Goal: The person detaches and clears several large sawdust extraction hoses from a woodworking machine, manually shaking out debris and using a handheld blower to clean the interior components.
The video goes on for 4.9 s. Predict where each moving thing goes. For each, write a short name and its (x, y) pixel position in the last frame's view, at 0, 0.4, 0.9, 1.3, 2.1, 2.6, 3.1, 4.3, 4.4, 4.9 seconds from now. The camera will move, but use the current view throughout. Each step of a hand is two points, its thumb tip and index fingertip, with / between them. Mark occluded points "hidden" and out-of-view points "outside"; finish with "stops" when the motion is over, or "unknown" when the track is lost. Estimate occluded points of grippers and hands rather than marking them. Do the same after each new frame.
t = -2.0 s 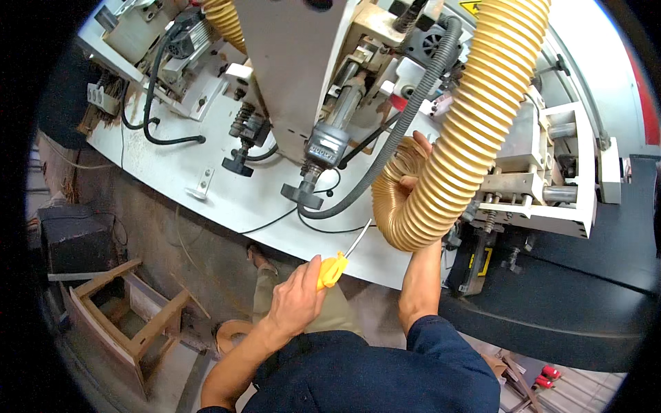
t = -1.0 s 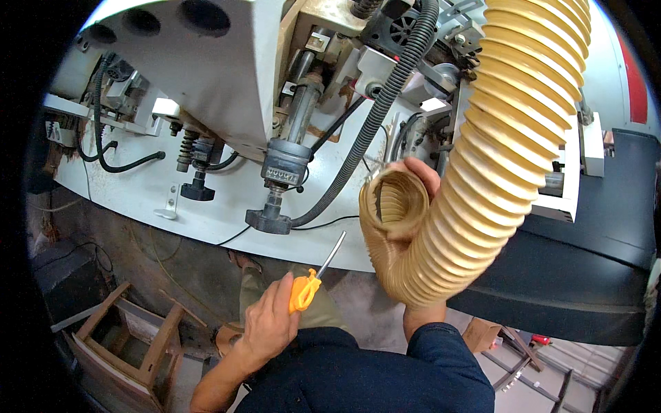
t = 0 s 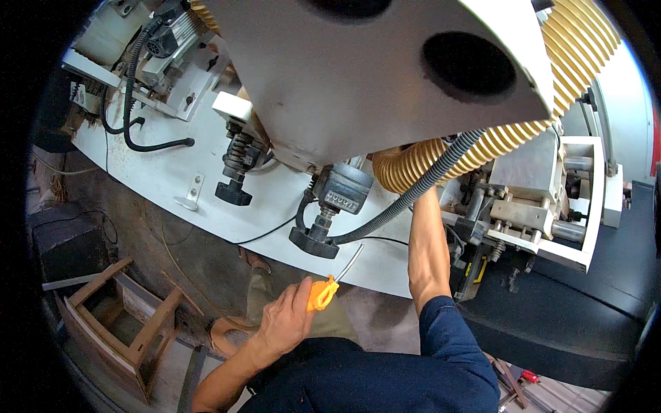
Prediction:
orange air blow gun: (322, 294) (326, 290) (324, 293) (238, 301) (43, 170) hidden (80, 100) (126, 116) stops
yellow corrugated extraction hose: (516, 132) (572, 54) (571, 49) hidden hidden hidden hidden hidden hidden hidden
left hand: (312, 311)/(307, 279) (316, 309)/(311, 277) (315, 308)/(306, 280) (240, 313)/(224, 288) (52, 186)/(46, 170) (62, 98)/(63, 97) (84, 112)/(83, 106) (129, 133)/(123, 123) (128, 135)/(122, 123) (125, 141)/(119, 123)
right hand: (418, 128)/(419, 118) (409, 130)/(409, 121) (417, 119)/(415, 116) (432, 181)/(429, 180) (207, 204)/(211, 199) (175, 190)/(183, 187) (126, 173)/(137, 165) unknown

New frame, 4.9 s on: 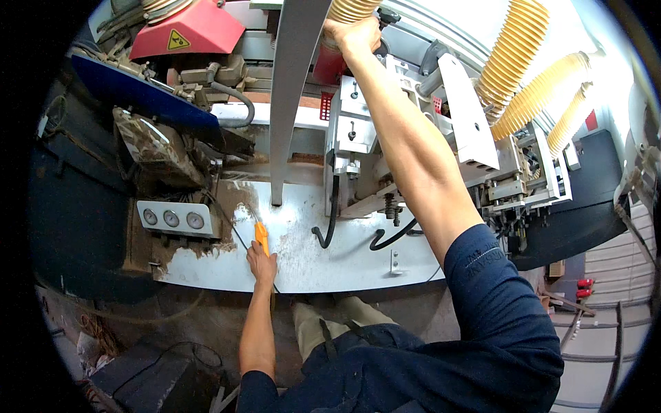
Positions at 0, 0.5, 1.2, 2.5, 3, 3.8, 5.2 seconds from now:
yellow corrugated extraction hose: (353, 9) outside outside (389, 8) (391, 18) (464, 4) (425, 9)
left hand: (274, 258)/(252, 243) (274, 260)/(254, 246) (266, 257)/(250, 244) (279, 247)/(254, 234) (295, 227)/(285, 213) (429, 49)/(398, 12) (403, 41)/(377, 17)
right hand: (325, 26)/(360, 25) (326, 16)/(358, 9) (352, 52)/(370, 42) (355, 38)/(363, 44) (376, 65)/(379, 56) (419, 89)/(393, 58) (352, 154)/(360, 124)

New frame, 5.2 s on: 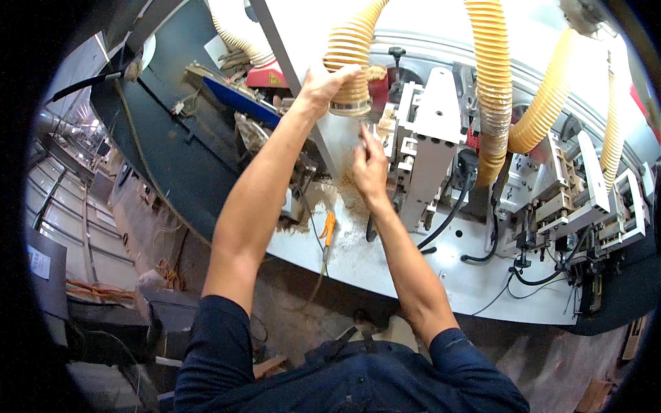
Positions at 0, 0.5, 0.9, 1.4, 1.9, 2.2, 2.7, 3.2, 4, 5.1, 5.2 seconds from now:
yellow corrugated extraction hose: (351, 46) (362, 54) (371, 52) (354, 53) (377, 61) (373, 71) (377, 61) (380, 53) (369, 48) (367, 42) (369, 34)
left hand: (359, 68)/(351, 58) (376, 79)/(370, 73) (372, 76)/(341, 62) (356, 73)/(351, 58) (371, 52)/(370, 60) (364, 46)/(367, 46) (346, 154)/(350, 140) (350, 113)/(345, 90) (322, 190)/(324, 183) (386, 55)/(347, 28) (388, 58)/(359, 29)
right hand: (361, 147)/(365, 127) (358, 109)/(365, 97) (358, 138)/(361, 129) (405, 54)/(383, 65) (388, 45)/(374, 51) (378, 40)/(369, 49) (372, 44)/(373, 55) (383, 24)/(359, 41) (364, 23)/(373, 25) (396, 22)/(376, 31) (401, 26)/(389, 36)

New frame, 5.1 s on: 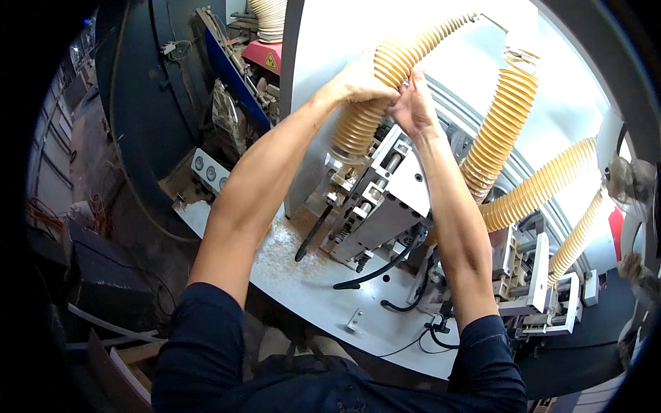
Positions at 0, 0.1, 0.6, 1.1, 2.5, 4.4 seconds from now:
yellow corrugated extraction hose: (387, 70) (393, 63) (379, 53) (388, 54) (384, 97) (411, 68)
left hand: (398, 93)/(376, 46) (398, 97)/(386, 52) (388, 74)/(374, 45) (400, 81)/(390, 55) (401, 101)/(393, 90) (407, 82)/(396, 90)
right hand: (429, 67)/(401, 63) (430, 72)/(410, 74) (430, 146)/(437, 133) (413, 163)/(422, 154) (421, 164)/(428, 155) (388, 84)/(389, 77)

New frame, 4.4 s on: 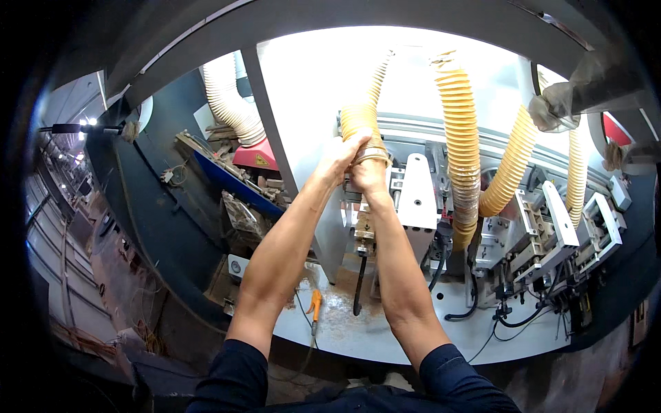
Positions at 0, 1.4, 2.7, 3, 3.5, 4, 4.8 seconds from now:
yellow corrugated extraction hose: (362, 122) (356, 128) (358, 149) (347, 149) (369, 135) (369, 125) (353, 156)
left hand: (364, 136)/(360, 144) (367, 140)/(355, 137) (355, 122)/(351, 124) (351, 128)/(351, 127) (366, 128)/(354, 120) (366, 107)/(360, 108) (359, 110)/(356, 110)
right hand: (351, 145)/(349, 138) (339, 161)/(340, 147) (353, 213)/(354, 211) (348, 243)/(353, 225) (343, 145)/(348, 131) (350, 140)/(355, 119) (349, 226)/(349, 229)

